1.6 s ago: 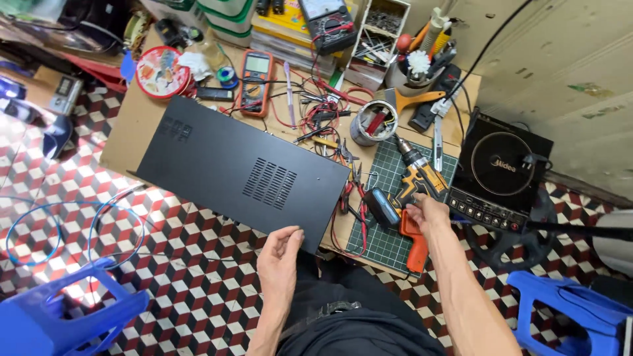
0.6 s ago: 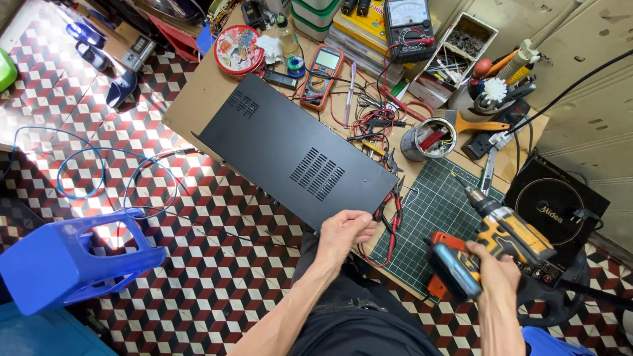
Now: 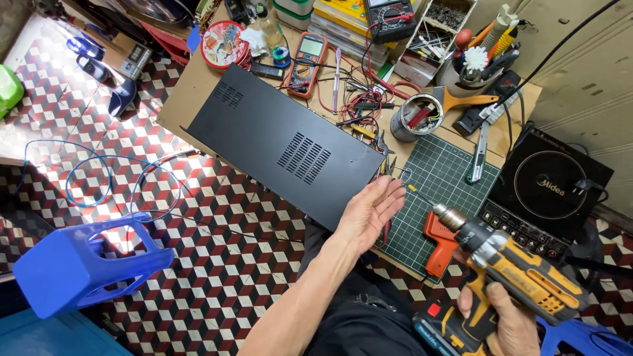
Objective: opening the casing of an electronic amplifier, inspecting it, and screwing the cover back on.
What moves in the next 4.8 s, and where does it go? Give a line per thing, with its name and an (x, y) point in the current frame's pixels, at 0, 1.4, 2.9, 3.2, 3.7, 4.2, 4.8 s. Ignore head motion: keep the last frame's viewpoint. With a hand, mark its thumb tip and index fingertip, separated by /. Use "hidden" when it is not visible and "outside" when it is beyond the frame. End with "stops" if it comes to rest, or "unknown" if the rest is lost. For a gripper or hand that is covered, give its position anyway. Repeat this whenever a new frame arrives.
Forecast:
yellow and black cordless drill: (494, 285) (470, 263) (456, 226) (459, 229) (463, 225) (466, 222) (466, 220)
left hand: (383, 180)/(389, 180) (398, 177)/(398, 180) (391, 168)/(393, 163) (386, 107)/(373, 116) (378, 102)/(352, 118) stops
right hand: (491, 280)/(490, 247) (471, 249)/(456, 239) (454, 210)/(439, 206) (456, 212)/(436, 207) (458, 211)/(443, 207) stops

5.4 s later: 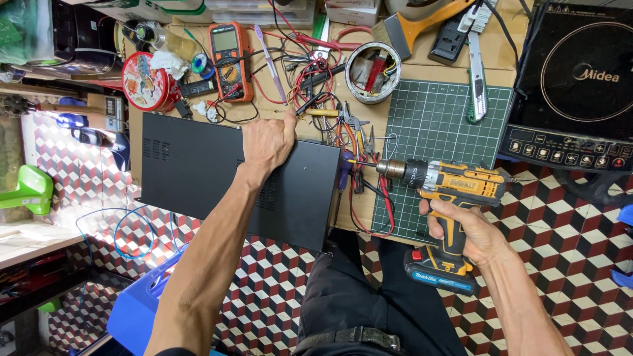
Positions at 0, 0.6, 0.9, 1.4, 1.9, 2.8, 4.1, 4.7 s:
yellow and black cordless drill: (452, 211) (458, 210) (462, 210) (503, 273) (459, 316) outside (389, 329) (387, 325)
left hand: (293, 111)/(280, 140) (295, 112)/(280, 140) (294, 116)/(284, 138) (299, 204)/(288, 190) (302, 248)/(307, 240) (293, 309)/(307, 302) (283, 293)/(294, 270) (278, 260)/(297, 248)
right hand: (434, 207)/(426, 194) (436, 209)/(428, 202) (443, 214)/(436, 195) (487, 273)/(476, 251) (440, 312)/(434, 274) outside/(407, 325) (376, 324)/(371, 301) (374, 319)/(369, 296)

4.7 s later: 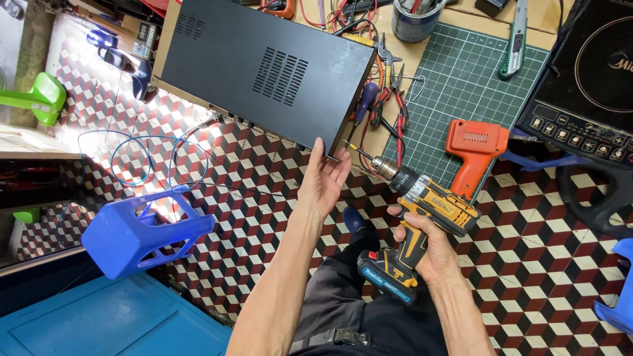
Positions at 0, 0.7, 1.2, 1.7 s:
yellow and black cordless drill: (419, 226) (417, 224) (419, 219) (423, 214)

